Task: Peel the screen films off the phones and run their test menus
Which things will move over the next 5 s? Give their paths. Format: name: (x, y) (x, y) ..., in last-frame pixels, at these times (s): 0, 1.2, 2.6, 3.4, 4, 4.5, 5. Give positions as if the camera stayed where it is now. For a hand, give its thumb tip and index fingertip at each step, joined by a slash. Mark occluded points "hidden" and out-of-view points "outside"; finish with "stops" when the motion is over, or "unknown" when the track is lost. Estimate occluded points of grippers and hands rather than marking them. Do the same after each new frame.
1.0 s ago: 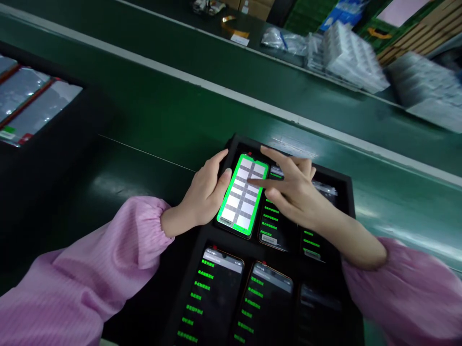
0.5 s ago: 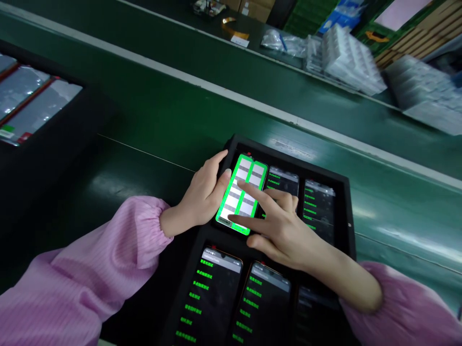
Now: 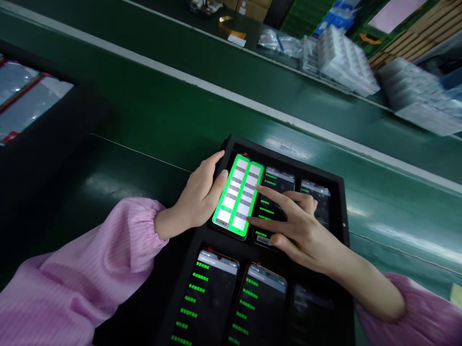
left hand: (225, 171)/(225, 151) (225, 171)/(225, 153) (240, 154)/(240, 156) (231, 169)/(237, 157) (229, 172)/(235, 168) (227, 172)/(235, 167) (196, 295)/(206, 276)
right hand: (268, 238)/(247, 222) (272, 203)/(255, 196) (326, 184)/(305, 193) (334, 192)/(301, 194) (326, 192)/(298, 195) (282, 180)/(264, 185) (322, 260)/(285, 243)

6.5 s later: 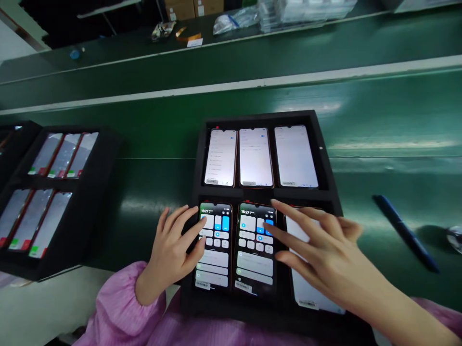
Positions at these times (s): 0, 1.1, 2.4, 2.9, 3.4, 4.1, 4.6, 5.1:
black foam tray of six phones: (257, 194) (257, 194) (384, 158) (430, 98) outside (445, 118) stops
clear screen film with label: hidden hidden (330, 274) (330, 274) (330, 274) (330, 274) (330, 274) (315, 263)
left hand: (199, 236)/(206, 220) (211, 231)/(222, 212) (279, 140)/(273, 133) outside (195, 199)/(196, 187) (225, 188)/(223, 188) (268, 229)/(267, 208) (265, 257)/(279, 273)
right hand: (277, 248)/(266, 227) (315, 128)/(301, 137) outside/(453, 210) (419, 93)/(397, 93) (352, 144)/(358, 131) (295, 188)/(290, 196) (306, 238)/(302, 243) unknown

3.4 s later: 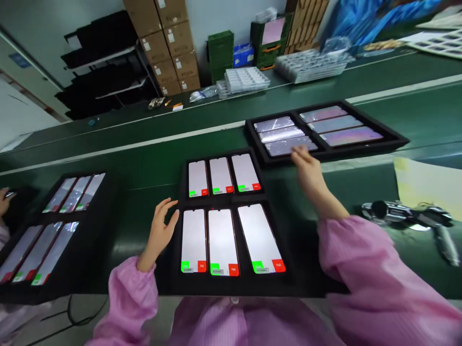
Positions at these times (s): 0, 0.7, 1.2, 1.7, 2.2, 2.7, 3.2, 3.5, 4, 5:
clear screen film with label: (260, 238) (260, 238) (260, 238) (252, 235) (253, 223) (254, 196) (262, 228) stops
clear screen film with label: (222, 242) (222, 242) (222, 242) (222, 242) (222, 242) (222, 242) (222, 242) (222, 267) (225, 225) (211, 244)
left hand: (179, 208)/(180, 200) (202, 199)/(202, 201) (232, 222)/(230, 207) (227, 240)/(238, 250) (222, 222)/(216, 200) (222, 210)/(216, 200) (219, 274)/(227, 280) (194, 265)/(206, 270) (190, 209)/(197, 207) (192, 233)/(197, 243)
right hand: (275, 158)/(278, 150) (249, 192)/(251, 200) (258, 224)/(257, 229) unknown

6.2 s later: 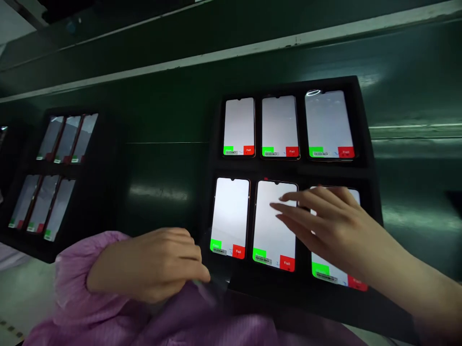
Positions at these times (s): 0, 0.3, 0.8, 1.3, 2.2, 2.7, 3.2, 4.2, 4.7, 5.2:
clear screen film with label: (275, 225) (275, 225) (271, 223) (293, 232) (273, 231) stops
clear screen film with label: (217, 271) (207, 231) (209, 223) (208, 225) (229, 216) (229, 216) (229, 219) (232, 222) (228, 218) (226, 216)
left hand: (189, 262)/(205, 278) (181, 210)/(190, 219) (198, 191)/(202, 199) (203, 190)/(207, 193) (202, 268)/(213, 253) (207, 252)/(212, 233) (207, 222)/(203, 199) (224, 226)/(226, 222) (222, 237)/(220, 236) (204, 225)/(203, 197)
right hand: (284, 211)/(273, 206) (265, 182)/(260, 180) (284, 199)/(283, 201) (321, 191)/(328, 192) (298, 305)/(282, 276) (248, 194)/(243, 189) (225, 189)/(226, 193) (238, 182)/(228, 172) (248, 184)/(238, 165) (419, 204)/(400, 181)

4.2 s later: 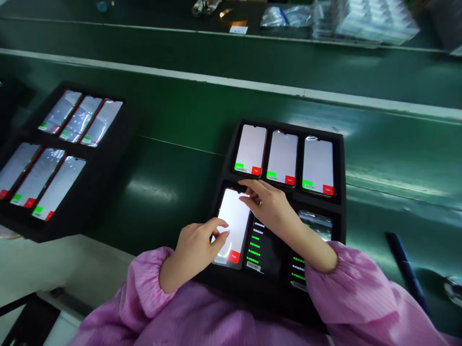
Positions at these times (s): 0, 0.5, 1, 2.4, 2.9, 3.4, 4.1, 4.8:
clear screen film with label: (318, 167) (318, 167) (318, 167) (318, 167) (306, 204) (303, 195) (306, 189) (333, 160)
left hand: (224, 231)/(226, 228) (221, 241)/(219, 239) (212, 228)/(214, 203) (270, 177)/(274, 155) (286, 186)/(296, 195) (277, 173)/(285, 181) (263, 183)/(266, 151) (284, 170)/(283, 175)
right hand: (244, 195)/(236, 185) (254, 199)/(248, 181) (373, 239)/(362, 220) (320, 177)/(312, 184) (351, 230)/(324, 228) (347, 223)/(322, 225) (337, 179)/(327, 184) (366, 158)/(370, 163)

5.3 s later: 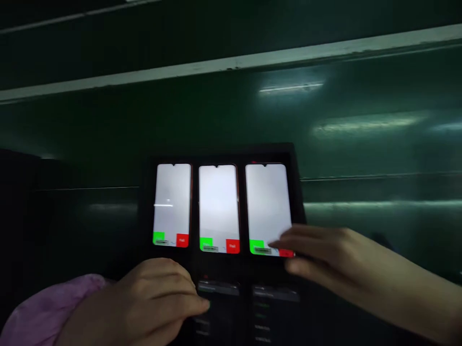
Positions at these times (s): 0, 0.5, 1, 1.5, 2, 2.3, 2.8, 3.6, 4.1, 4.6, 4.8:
clear screen film with label: (219, 209) (186, 240) (226, 149) (225, 164) (215, 205) stops
clear screen film with label: (172, 205) (172, 205) (172, 205) (172, 205) (137, 233) (154, 214) (178, 134) (174, 144) (167, 206) stops
left hand: (178, 301)/(207, 307) (149, 222)/(159, 230) (161, 170)/(164, 165) (153, 230)/(156, 236) (99, 226)/(112, 233) (124, 186)/(131, 192) (155, 166)/(168, 163) (146, 212)/(163, 204) (124, 247)/(137, 231) (140, 253)/(151, 238) (140, 249)/(150, 231)

